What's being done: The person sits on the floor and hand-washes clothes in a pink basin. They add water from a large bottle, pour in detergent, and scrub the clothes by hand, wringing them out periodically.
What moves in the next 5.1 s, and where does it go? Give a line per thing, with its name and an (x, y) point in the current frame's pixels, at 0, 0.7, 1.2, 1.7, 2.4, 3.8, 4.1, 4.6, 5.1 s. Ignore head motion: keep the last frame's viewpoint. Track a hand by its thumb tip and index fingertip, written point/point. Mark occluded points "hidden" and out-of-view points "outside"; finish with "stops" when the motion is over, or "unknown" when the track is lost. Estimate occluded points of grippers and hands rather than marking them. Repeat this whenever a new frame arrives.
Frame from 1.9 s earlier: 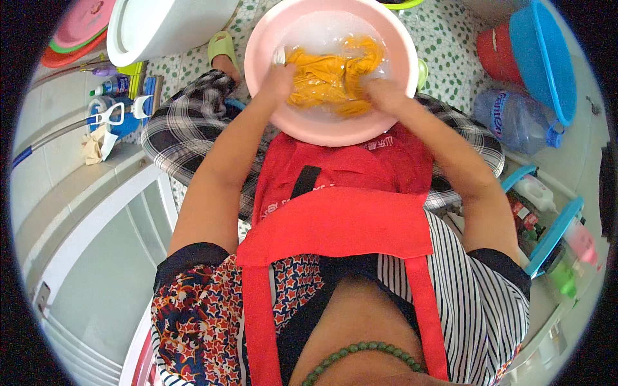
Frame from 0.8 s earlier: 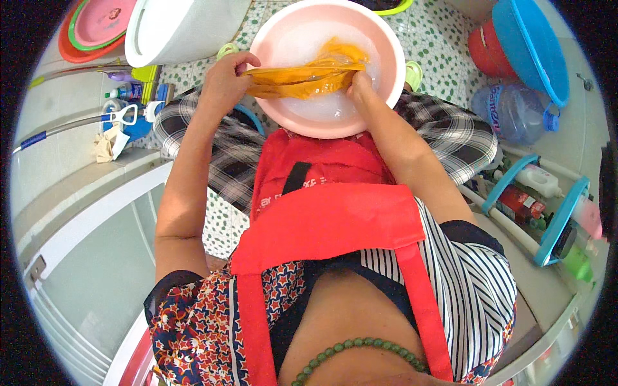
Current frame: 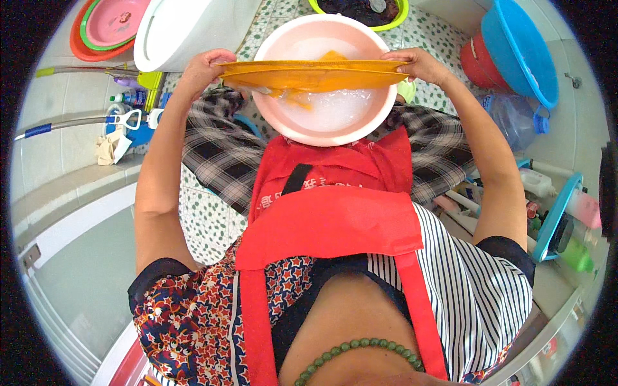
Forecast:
mustard-yellow garment: (314, 74) (327, 52) (323, 48) (316, 95) (321, 78) (320, 82) (323, 86) (330, 77) (314, 73)
left hand: (229, 69)/(234, 58) (226, 35)/(233, 27) (283, 38)/(296, 31) (305, 101)/(310, 81) (312, 96)/(317, 75) (302, 69)/(297, 73) (317, 100)/(305, 85) (302, 76)/(294, 76) (310, 65)/(322, 66)
right hand: (398, 71)/(385, 61) (422, 35)/(414, 27) (353, 35)/(349, 34) (310, 89)/(305, 78) (344, 83)/(341, 66) (342, 66)/(353, 63) (336, 86)/(342, 71) (342, 69)/(345, 70) (305, 75)/(312, 74)

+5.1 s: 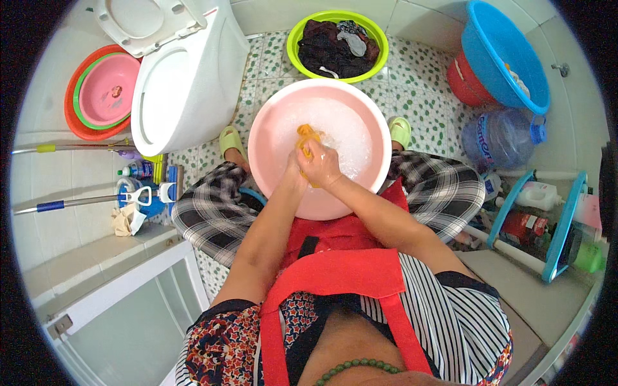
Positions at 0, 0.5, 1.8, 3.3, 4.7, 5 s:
mustard-yellow garment: (308, 145) (322, 144) (312, 148) (322, 151) (308, 152) (319, 157)
left hand: (303, 136)/(314, 132) (314, 161)/(305, 139) (291, 136)/(296, 137) (305, 135)/(312, 133) (303, 149)/(313, 150) (313, 145)/(323, 142)
right hand: (299, 153)/(306, 149) (330, 137)/(335, 123) (331, 124)/(338, 124) (332, 132)/(338, 129) (296, 167)/(295, 155) (333, 127)/(339, 127)

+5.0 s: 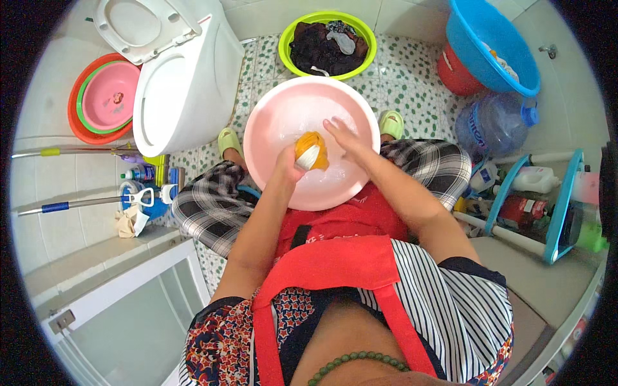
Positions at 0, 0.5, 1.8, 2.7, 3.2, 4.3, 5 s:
mustard-yellow garment: (311, 152) (312, 135) (342, 111) (496, 57) stops
pale pink wash basin: (312, 143) (312, 143) (312, 143) (311, 142) (318, 140) (200, 73) (181, 52)
left hand: (304, 140)/(314, 137) (296, 126)/(320, 130) (326, 105)/(320, 95) (289, 103)/(278, 96) (260, 153)/(252, 146) (161, 128)/(168, 117) (170, 115)/(170, 109)
right hand: (323, 122)/(329, 122) (306, 137)/(309, 122) (367, 96)/(346, 90) (392, 83)/(390, 87) (370, 125)/(378, 119) outside outside

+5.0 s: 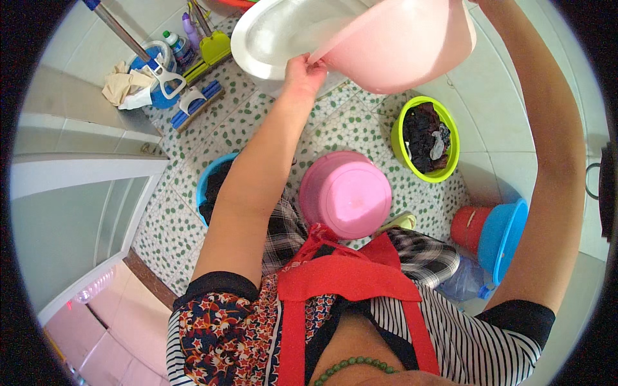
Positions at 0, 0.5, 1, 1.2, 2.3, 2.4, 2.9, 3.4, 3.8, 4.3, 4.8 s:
mustard-yellow garment: (503, 246) (503, 246) (503, 246) (503, 246) (503, 246) (503, 246) (503, 246) (496, 239) (484, 231) (444, 209) (421, 196)
pale pink wash basin: (401, 43) (355, 46) (421, 139) (416, 167) (383, 198) stops
large blue plastic basin: (503, 240) (503, 240) (503, 240) (503, 240) (503, 240) (503, 240) (497, 230) (495, 228) (486, 221) (462, 210) (469, 212)
bundle of mostly white wet clothes: (507, 256) (507, 256) (507, 256) (507, 256) (507, 256) (507, 256) (507, 256) (509, 239) (506, 238) (479, 221) (463, 207)
left hand: (305, 54)/(311, 48) (318, 46)/(326, 42) (353, 88)/(357, 93) (357, 116)/(356, 115) (468, 208)/(464, 203) (480, 216)/(475, 212) (507, 206)/(503, 203) (505, 191)/(501, 184) (485, 173)/(480, 172) (431, 153)/(417, 154) (407, 156)/(403, 164)

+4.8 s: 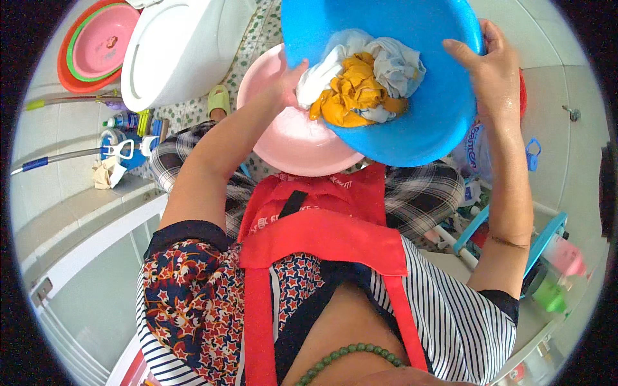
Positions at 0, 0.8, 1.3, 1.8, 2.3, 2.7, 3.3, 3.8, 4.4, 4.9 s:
mustard-yellow garment: (355, 87) (344, 133) stops
large blue plastic basin: (384, 68) (311, 79) (381, 74) (486, 80) (461, 63) (453, 81) (427, 87) (433, 96) (471, 74) (480, 59)
bundle of mostly white wet clothes: (365, 68) (317, 123) (310, 130) (308, 121) (304, 119) (311, 121) (311, 137) stops
left hand: (308, 59)/(320, 67) (281, 99)/(286, 91) (280, 99)/(278, 85) (274, 110)/(274, 99) (267, 116)/(268, 112) (275, 113)/(277, 106) (252, 122)/(232, 97) (260, 110)/(238, 88) (409, 84)/(396, 68) (399, 72)/(390, 65)
right hand: (449, 41)/(458, 25) (408, 60)/(417, 44) (478, 62)/(485, 53) (477, 119)/(490, 119) (504, 104)/(509, 97) (486, 129)/(485, 127) (455, 128)/(452, 129) (462, 133)/(458, 128) (465, 120)/(464, 113) (495, 105)/(487, 100)

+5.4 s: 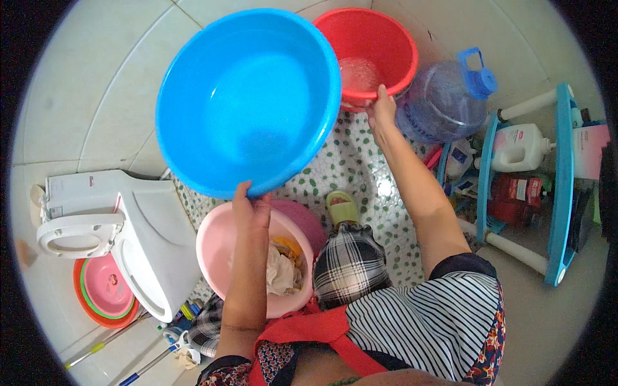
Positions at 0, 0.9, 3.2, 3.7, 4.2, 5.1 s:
large blue plastic basin: (248, 103) (308, 89) (362, 94) stops
red plastic bucket: (369, 58) (399, 181) (413, 187) (413, 187) (413, 187) hidden
large clear blue water bottle: (443, 101) (443, 101) (282, 99) (115, 293) (161, 370) (207, 329)
left hand: (248, 181)/(245, 174) (286, 142)/(281, 136) (285, 152)/(281, 147) (180, 250)/(192, 220) (194, 383)/(181, 366) (221, 339)/(215, 328)
right hand: (381, 87)/(377, 89) (431, 222)/(427, 216) outside unknown

